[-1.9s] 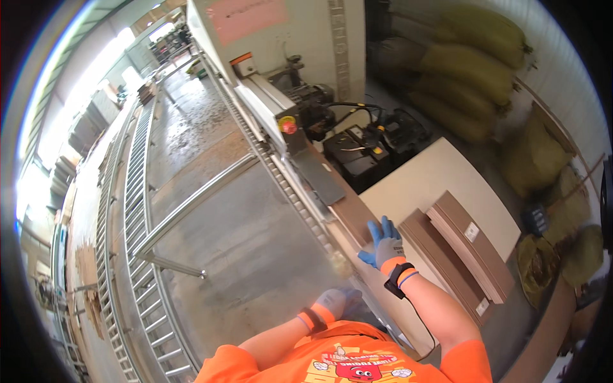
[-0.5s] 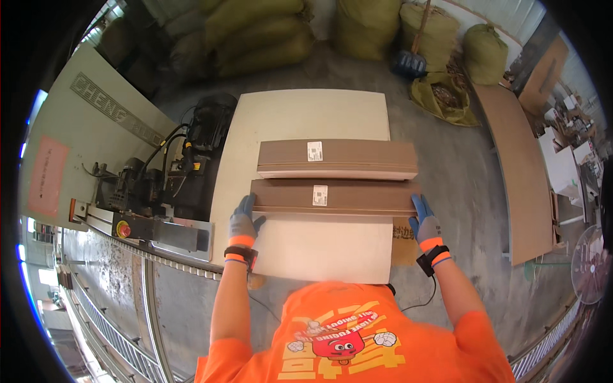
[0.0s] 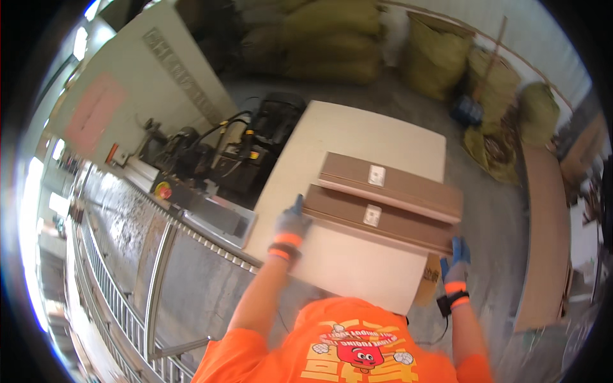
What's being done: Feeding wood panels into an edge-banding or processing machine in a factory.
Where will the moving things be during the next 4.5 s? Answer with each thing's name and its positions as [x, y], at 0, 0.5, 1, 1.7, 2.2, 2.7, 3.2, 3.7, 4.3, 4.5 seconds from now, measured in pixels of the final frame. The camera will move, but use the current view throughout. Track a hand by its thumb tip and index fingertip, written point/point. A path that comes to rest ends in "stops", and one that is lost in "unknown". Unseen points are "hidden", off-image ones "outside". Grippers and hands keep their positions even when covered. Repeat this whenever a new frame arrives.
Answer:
brown wood panel with white label: hidden hidden hidden [223, 214] [271, 232] [325, 257] [373, 257] [384, 219] stops
left hand: [309, 221]/[298, 195] [321, 274]/[317, 259] [319, 289]/[315, 270] [313, 290]/[314, 271] [303, 303]/[303, 292] [290, 268]/[270, 240] [300, 256]/[297, 236] [308, 217]/[308, 199] [319, 250]/[302, 228] [325, 275]/[322, 257]
right hand: [445, 257]/[455, 240] [401, 293]/[402, 267] [402, 288]/[402, 261] [364, 274]/[359, 254] [301, 262]/[295, 229] [391, 299]/[389, 272] [433, 297]/[445, 278] [451, 260]/[456, 240] [426, 275]/[436, 253] [400, 289]/[400, 267]

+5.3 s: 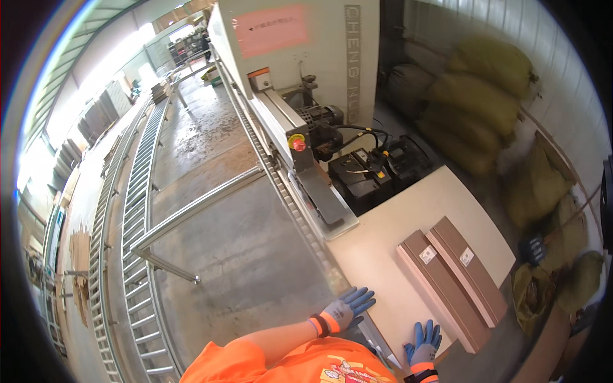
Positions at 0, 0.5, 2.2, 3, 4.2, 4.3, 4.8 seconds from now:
brown wood panel with white label: hidden [333, 186] [423, 317] [446, 284] [450, 288] stops
left hand: [359, 316]/[375, 299] [355, 317]/[373, 300] [367, 277]/[381, 255] [386, 224]/[392, 212] [379, 249]/[379, 229] [377, 265]/[375, 241] [359, 319]/[371, 308]
right hand: [405, 347]/[419, 326] [415, 327]/[426, 306] [434, 374]/[455, 363] [482, 334]/[473, 332] [453, 343]/[461, 339] [451, 354]/[464, 351] [409, 316]/[417, 301]

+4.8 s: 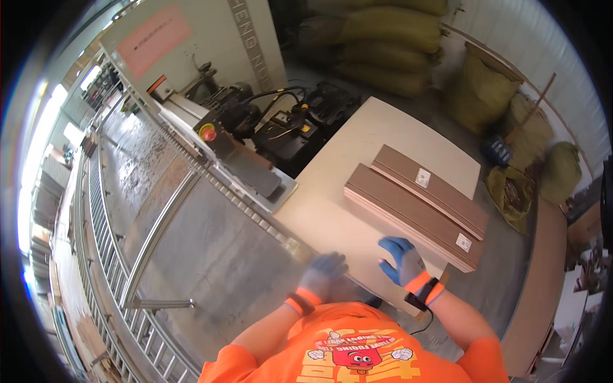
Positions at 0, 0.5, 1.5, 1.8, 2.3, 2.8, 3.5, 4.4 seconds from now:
brown wood panel with white label: [247, 153] [247, 153] [394, 256] [425, 263] [463, 231] [447, 190] [438, 183] [435, 185]
left hand: [338, 280]/[344, 265] [308, 294]/[309, 284] [320, 242]/[318, 211] [329, 244]/[339, 223] [347, 203]/[353, 183] [365, 172]/[370, 149] [368, 168]/[371, 148] [334, 284]/[341, 268]
right hand: [384, 260]/[385, 242] [295, 222]/[297, 190] [423, 310]/[437, 291] [428, 312]/[445, 297] [467, 281]/[484, 268] [471, 239]/[481, 221] [473, 236]/[481, 219] [395, 286]/[407, 251]

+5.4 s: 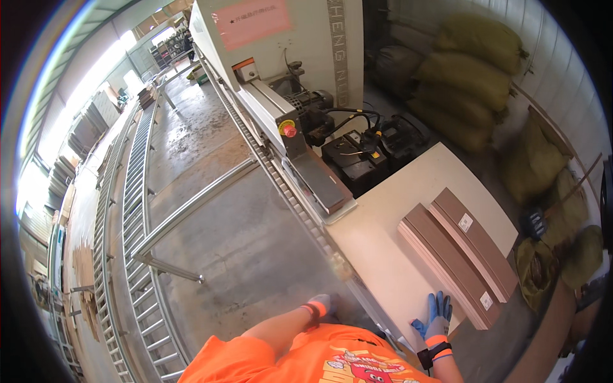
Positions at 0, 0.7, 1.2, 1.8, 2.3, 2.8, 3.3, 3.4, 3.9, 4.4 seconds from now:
short brown wood panel with holes: [326, 180] [326, 180] [336, 209] [407, 296] [445, 271] [473, 238] [474, 238] [475, 238] [479, 235] [479, 235]
left hand: [333, 305]/[335, 302] [297, 317]/[293, 314] [331, 291]/[338, 285] [362, 272]/[369, 242] [398, 242]/[413, 226] [429, 213]/[439, 198] [430, 209]/[435, 199] [430, 211]/[435, 199] [411, 260]/[416, 247] [365, 307]/[377, 296]
right hand: [412, 323]/[433, 296] [392, 298]/[405, 271] [356, 256]/[371, 228] [427, 348]/[444, 328] [470, 329]/[484, 313] [495, 292]/[504, 277] [495, 292]/[503, 279] [495, 292]/[502, 279] [484, 291]/[499, 278] [375, 264]/[380, 244]

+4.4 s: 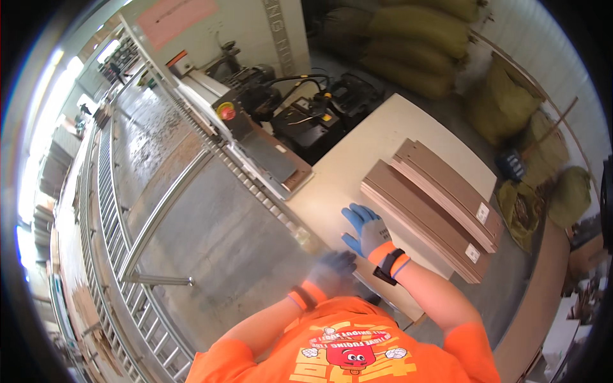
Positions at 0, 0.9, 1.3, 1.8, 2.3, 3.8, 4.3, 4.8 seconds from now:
short brown wood panel with holes: [283, 153] [359, 223] [401, 255] [463, 188] [456, 183] stops
brown wood panel with white label: hidden hidden hidden hidden hidden hidden [298, 172] [320, 183]
left hand: [345, 279]/[355, 266] [335, 239]/[332, 207] [343, 245]/[351, 216] [406, 172]/[411, 144] [403, 161]/[407, 153] [285, 322]/[282, 324] [299, 303]/[298, 303] [286, 291]/[284, 291]
right hand: [346, 234]/[347, 211] [389, 280]/[395, 250] [416, 307]/[432, 289] [484, 242]/[494, 225] [485, 243]/[493, 231] [355, 225]/[353, 204] [307, 198]/[305, 163] [342, 220]/[343, 190]

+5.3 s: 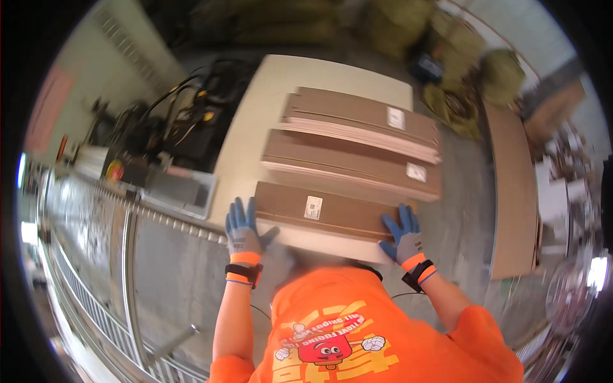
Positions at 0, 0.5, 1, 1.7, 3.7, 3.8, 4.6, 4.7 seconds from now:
brown wood panel with white label: [330, 211] [353, 211] [364, 114] stops
brown wood panel with white label: hidden hidden hidden hidden [346, 210] [350, 211] [357, 161] [360, 159]
left hand: [273, 230]/[251, 199] [282, 222]/[273, 194] [293, 127]/[279, 98] [301, 136]/[276, 113] [285, 227]/[268, 196] [288, 228]/[273, 197] [284, 174]/[281, 146] [287, 172]/[285, 143]
right hand: [384, 242]/[387, 216] [412, 246]/[423, 226] [430, 154]/[438, 136] [431, 164]/[442, 145] [399, 244]/[408, 219] [400, 245]/[411, 220] [417, 198]/[427, 176] [419, 199]/[430, 176]

